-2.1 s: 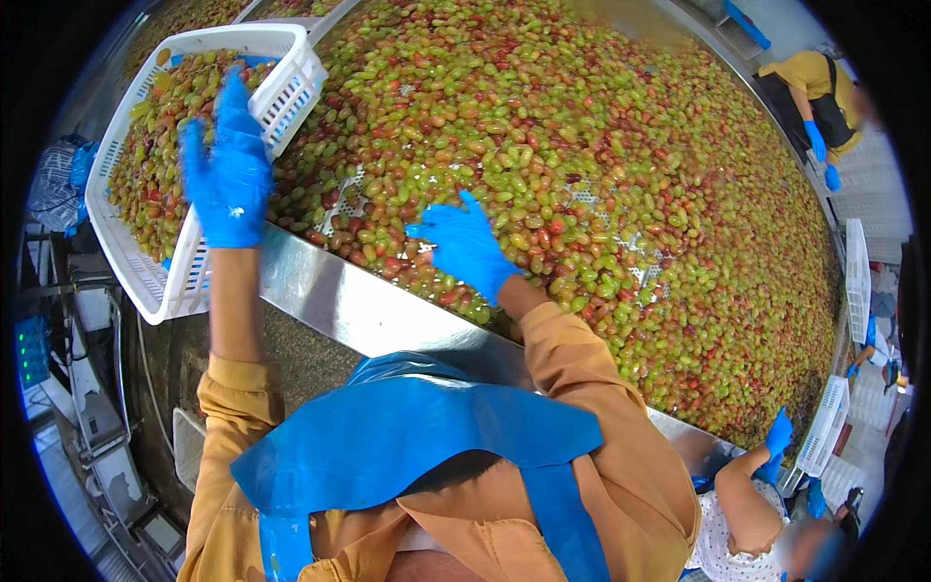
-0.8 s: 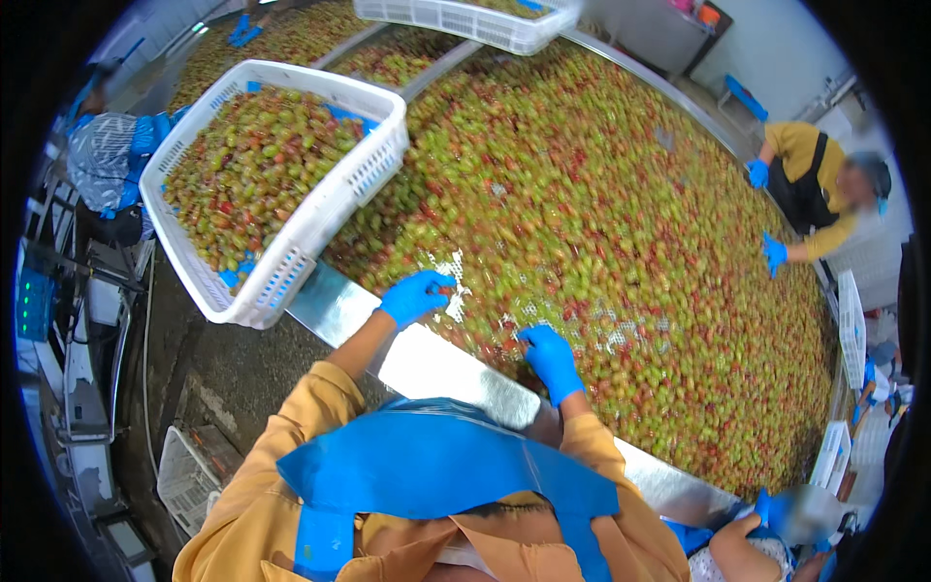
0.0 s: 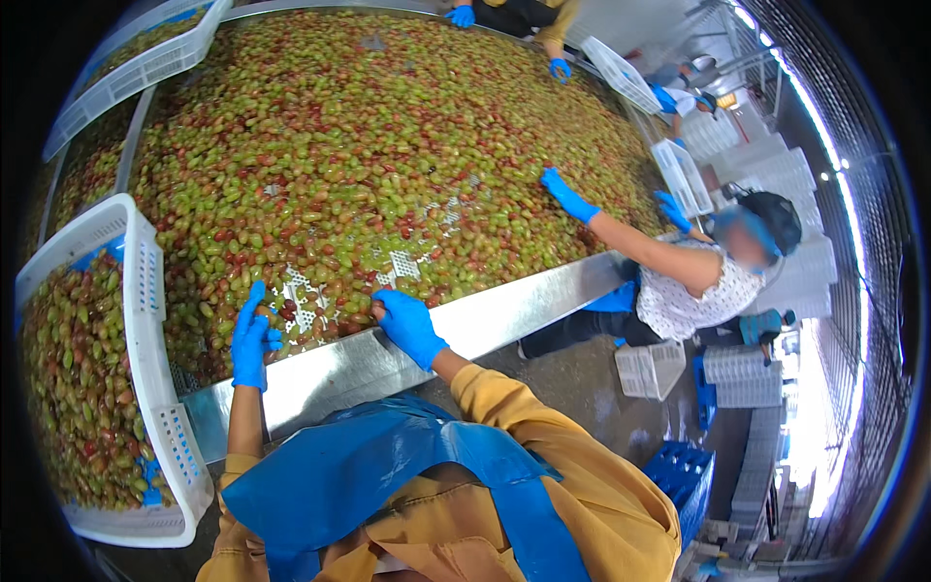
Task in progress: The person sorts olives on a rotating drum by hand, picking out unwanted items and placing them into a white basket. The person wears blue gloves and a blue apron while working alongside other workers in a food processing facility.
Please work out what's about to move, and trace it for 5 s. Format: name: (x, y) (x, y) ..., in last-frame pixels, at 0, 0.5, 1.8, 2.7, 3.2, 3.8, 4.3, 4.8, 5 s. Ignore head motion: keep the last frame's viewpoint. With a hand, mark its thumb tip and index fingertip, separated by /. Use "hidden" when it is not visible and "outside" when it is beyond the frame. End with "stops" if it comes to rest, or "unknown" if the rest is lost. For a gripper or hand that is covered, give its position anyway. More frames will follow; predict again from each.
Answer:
red grape: hidden hidden hidden hidden hidden (168, 253) (230, 328) hidden hidden
left hand: (267, 318)/(261, 288) (253, 313)/(264, 306) (195, 228)/(185, 211) (278, 309)/(277, 305) (53, 263)/(51, 235) (161, 256)/(163, 258) (214, 322)/(217, 322) (65, 330)/(61, 336) (82, 294)/(102, 292)
right hand: (375, 310)/(377, 300) (368, 314)/(370, 299) (376, 255)/(379, 238) (281, 325)/(287, 312) (285, 326)/(281, 307) (265, 319)/(265, 305) (219, 330)/(225, 315) (205, 328)/(209, 317) (203, 326)/(208, 318)

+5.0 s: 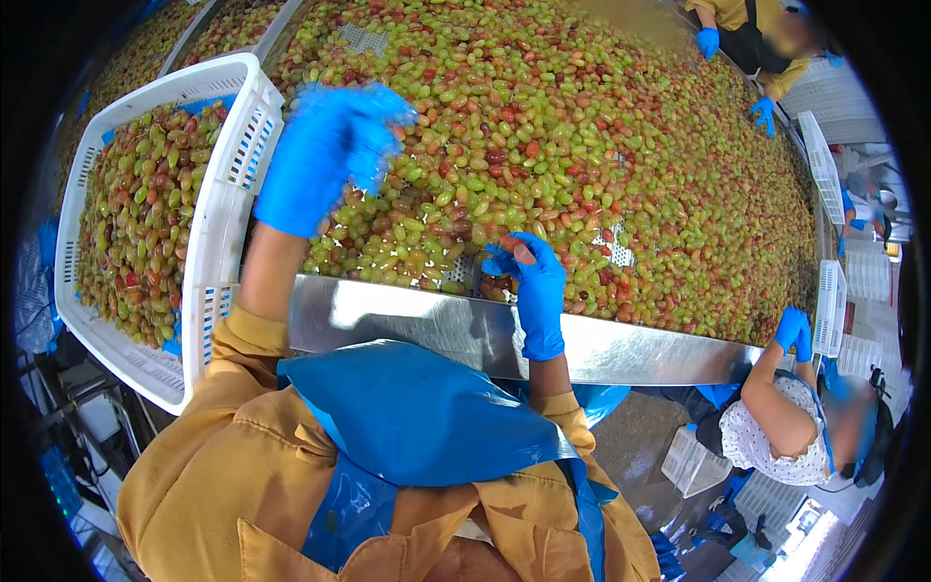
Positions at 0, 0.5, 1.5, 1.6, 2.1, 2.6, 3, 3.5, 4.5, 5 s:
green grape: hidden hidden hidden (440, 217) (387, 246) hidden hidden hidden hidden hidden
brownish green grape: hidden hidden hidden hidden hidden hidden (313, 208) (302, 223) hidden hidden
left hand: (357, 94)/(400, 116) (455, 244)/(456, 257) (416, 189)/(423, 193) (431, 197)/(434, 205) (379, 223)/(392, 217) (152, 136)/(180, 89) (315, 210)/(329, 202) (302, 215)/(317, 221) (247, 138)/(239, 121) (315, 176)/(325, 159)
right hand: (516, 245)/(510, 235) (482, 249)/(465, 241) (467, 192)/(474, 173) (439, 224)/(444, 206) (383, 259)/(389, 237) (343, 197)/(341, 176) (319, 219)/(309, 190) (310, 227)/(313, 199) (367, 263)/(370, 257) (356, 262)/(363, 262)

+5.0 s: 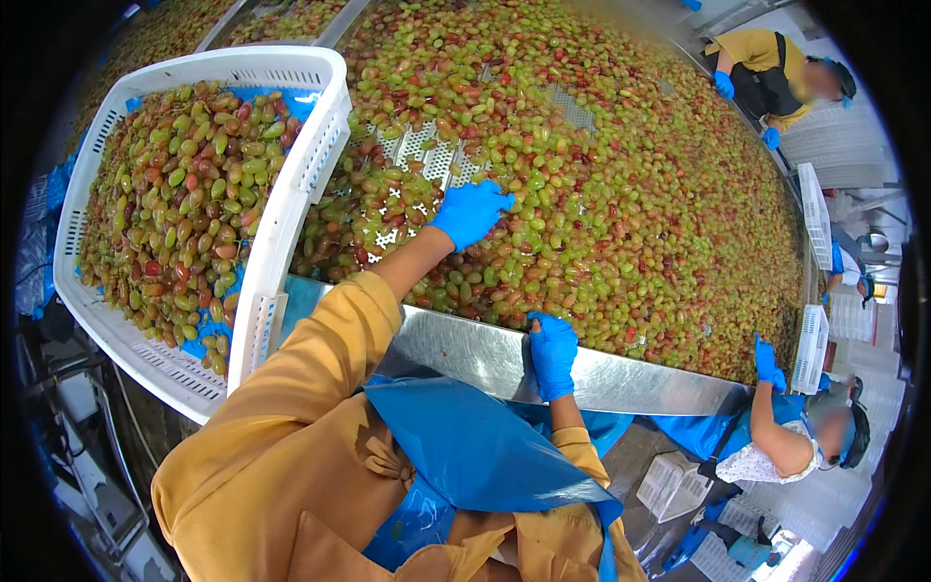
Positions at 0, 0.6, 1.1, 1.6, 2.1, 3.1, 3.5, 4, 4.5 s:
yellow-green grape: hidden hidden hidden hidden hidden hidden (397, 266) (362, 257) (368, 237)
left hand: (494, 215)/(507, 199) (424, 198)/(448, 172) (461, 151)/(475, 137) (428, 179)/(418, 180) (499, 172)/(504, 165) (426, 251)/(432, 253) (393, 259)/(393, 266) (359, 244)/(372, 252) (322, 199)/(327, 225)
right hand: (533, 320)/(533, 320) (514, 315)/(514, 311) (496, 309)/(499, 300) (437, 268)/(441, 244) (547, 268)/(554, 247) (435, 273)/(446, 238) (389, 271)/(404, 242) (362, 256)/(365, 241) (361, 246)/(380, 215)

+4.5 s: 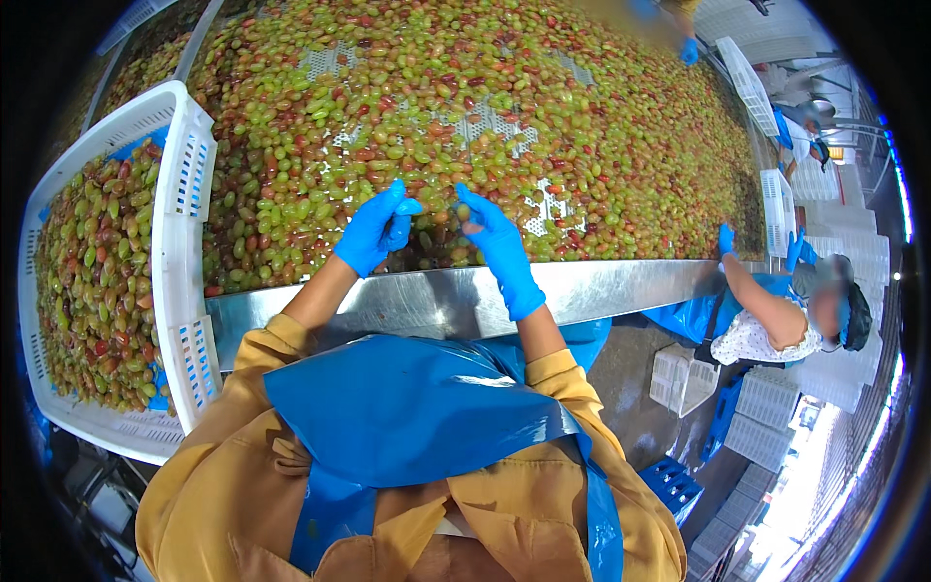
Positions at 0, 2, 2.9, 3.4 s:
left hand: (395, 181)/(410, 210) (72, 186)/(48, 199) (264, 237)/(264, 204) (273, 245)/(286, 225)
right hand: (461, 224)/(467, 186) (409, 220)/(408, 198) (393, 210)/(387, 185) (292, 244)/(293, 230)

